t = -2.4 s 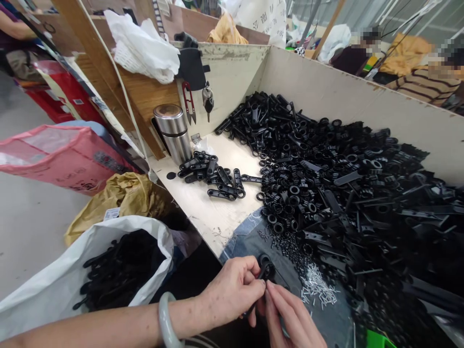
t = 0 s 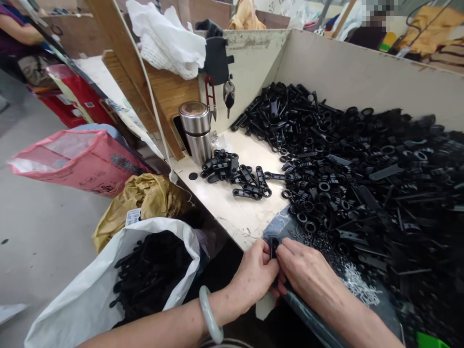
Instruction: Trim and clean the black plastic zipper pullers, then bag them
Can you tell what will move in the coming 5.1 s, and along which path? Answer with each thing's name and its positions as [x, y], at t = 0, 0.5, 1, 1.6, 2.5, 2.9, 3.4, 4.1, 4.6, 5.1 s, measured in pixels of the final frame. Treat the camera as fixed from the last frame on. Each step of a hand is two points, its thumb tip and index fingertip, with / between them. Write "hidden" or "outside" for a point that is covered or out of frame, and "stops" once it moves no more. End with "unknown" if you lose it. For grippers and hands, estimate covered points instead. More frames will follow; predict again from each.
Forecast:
black plastic puller with ring end: hidden hidden hidden [302, 250] [308, 247] [320, 255] [319, 255] [303, 258] [335, 272] [340, 270]
black plastic puller with ring end: [298, 263] [298, 263] [298, 263] [298, 263] [298, 263] [298, 263] [298, 263] [298, 263] [301, 271] [305, 280]
black plastic puller with ring end: [274, 253] [277, 255] [277, 252] [334, 296] hidden hidden hidden hidden hidden [299, 293]
left hand: [284, 260]/[275, 254] [292, 275]/[277, 257] [294, 273]/[280, 259] [326, 256]/[309, 245] [322, 252]/[316, 238] [328, 258]/[328, 253] [329, 253]/[318, 255] [315, 263]/[305, 241] [321, 297]/[341, 294] [311, 284]/[339, 274]
right hand: [286, 258]/[286, 272] [279, 260]/[280, 264] [277, 270]/[276, 268] [431, 270]/[432, 268] [322, 279]/[317, 255] [320, 281]/[325, 261] [314, 281]/[322, 262] [310, 289]/[293, 273] [354, 285]/[344, 277] [365, 282]/[356, 274]

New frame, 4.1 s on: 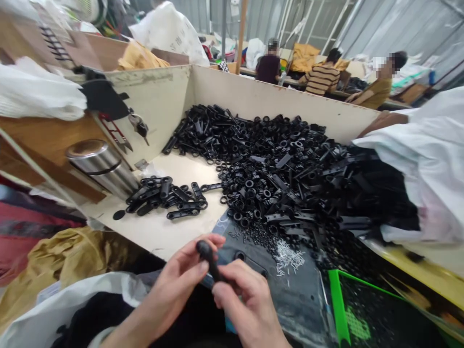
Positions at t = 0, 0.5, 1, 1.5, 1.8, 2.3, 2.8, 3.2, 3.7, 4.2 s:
black plastic puller with ring end: [210, 261] [260, 257] [266, 253] [263, 253] [262, 253] hidden hidden hidden [251, 252] [268, 254]
black plastic puller with ring end: [250, 262] [254, 269] [256, 274] [254, 276] [254, 276] [254, 276] [254, 276] [254, 276] [254, 276] hidden
left hand: [211, 262]/[217, 244] [253, 286]/[267, 275] [250, 277]/[266, 257] [255, 269]/[267, 257] [254, 268]/[264, 262] [255, 269]/[264, 260] [255, 268]/[263, 264] [253, 267]/[262, 260] [237, 256]/[247, 247] [259, 265]/[267, 243]
right hand: [216, 287]/[207, 279] [273, 262]/[268, 258] [283, 255]/[277, 251] [297, 251]/[294, 247] [277, 269]/[271, 261] [268, 262]/[263, 262] [266, 260]/[265, 271] [268, 263]/[262, 263] [267, 263]/[260, 261] [277, 261]/[275, 243]

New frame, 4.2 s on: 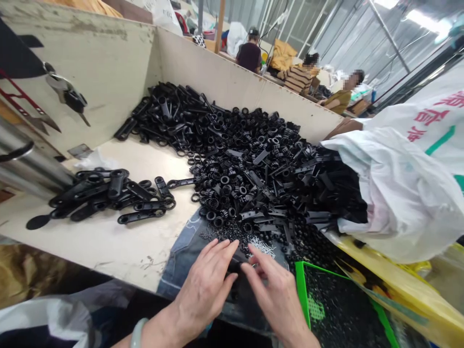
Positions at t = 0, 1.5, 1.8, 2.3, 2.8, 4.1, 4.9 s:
black plastic puller with ring end: [240, 256] [225, 258] stops
left hand: [230, 269]/[239, 245] [226, 282]/[231, 278] [225, 281]/[232, 278] [228, 283]/[232, 279] stops
right hand: [249, 262]/[248, 243] [237, 279]/[237, 284] [235, 282]/[233, 279] [247, 296]/[244, 284] [239, 290]/[238, 276] [230, 281]/[233, 286] [237, 284]/[232, 280]

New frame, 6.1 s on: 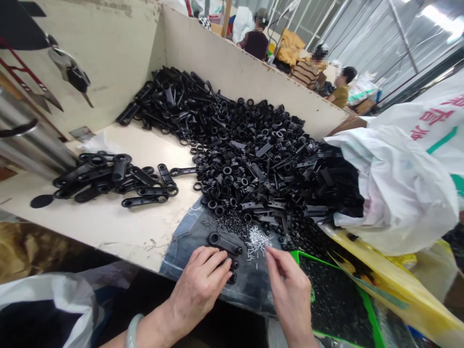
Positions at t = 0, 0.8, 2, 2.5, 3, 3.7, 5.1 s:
small round black cap: hidden [265, 268] [232, 279] stops
right hand: [269, 256]/[264, 249] [270, 275]/[265, 262] [238, 285]/[234, 283] [241, 286]/[235, 281] [239, 285]/[234, 283] [240, 283]/[235, 279] [361, 333]/[370, 299]

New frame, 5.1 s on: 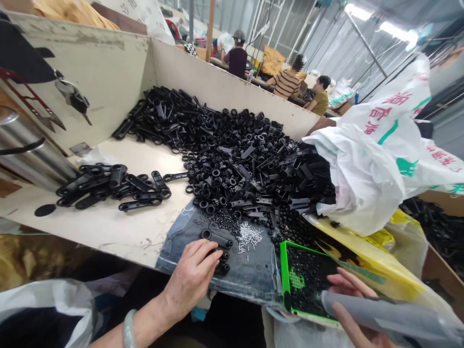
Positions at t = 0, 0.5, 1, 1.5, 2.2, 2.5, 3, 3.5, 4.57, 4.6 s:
gray electric screwdriver: [384, 317] [326, 253] [293, 238] [291, 238] [274, 224] [273, 223] [268, 223] [261, 217] [288, 234] [287, 234]
left hand: [214, 257]/[224, 252] [215, 250]/[230, 234] [218, 247]/[231, 236] [219, 246]/[232, 237] [226, 243]/[234, 238] [227, 244]/[234, 240] [228, 242]/[234, 240] [228, 243]/[233, 244] [224, 241]/[234, 236] [224, 241]/[235, 236]
right hand: [335, 301]/[344, 273] [283, 242]/[293, 233] [269, 234]/[277, 233] [266, 236]/[274, 235] [257, 223]/[261, 222] [256, 223]/[261, 223] [252, 223]/[256, 223] [239, 223]/[247, 227] [265, 232]/[272, 230] [263, 232]/[271, 231]

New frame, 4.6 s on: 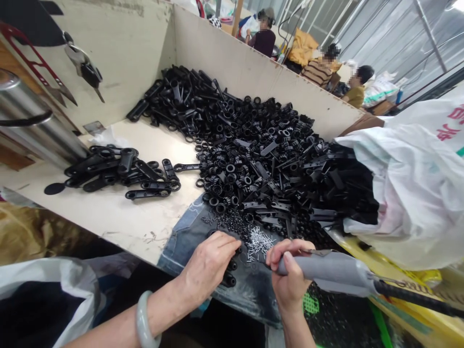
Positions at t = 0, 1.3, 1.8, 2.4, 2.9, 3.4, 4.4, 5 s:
gray electric screwdriver: [326, 270] [310, 292] [302, 286] [298, 283] [391, 299] [351, 281] [351, 294] [327, 280]
left hand: [233, 249]/[246, 244] [231, 268]/[236, 261] [233, 265]/[232, 273] [234, 266]/[231, 275] [234, 265]/[238, 265] [242, 275]/[253, 270] [267, 317]/[264, 282] [222, 291]/[230, 273]
right hand: [283, 250]/[294, 250] [271, 270]/[275, 267] [264, 264]/[270, 264] [249, 259]/[259, 264] [305, 261]/[315, 262] [302, 253]/[313, 258] [298, 264]/[308, 268] [284, 257]/[294, 260]

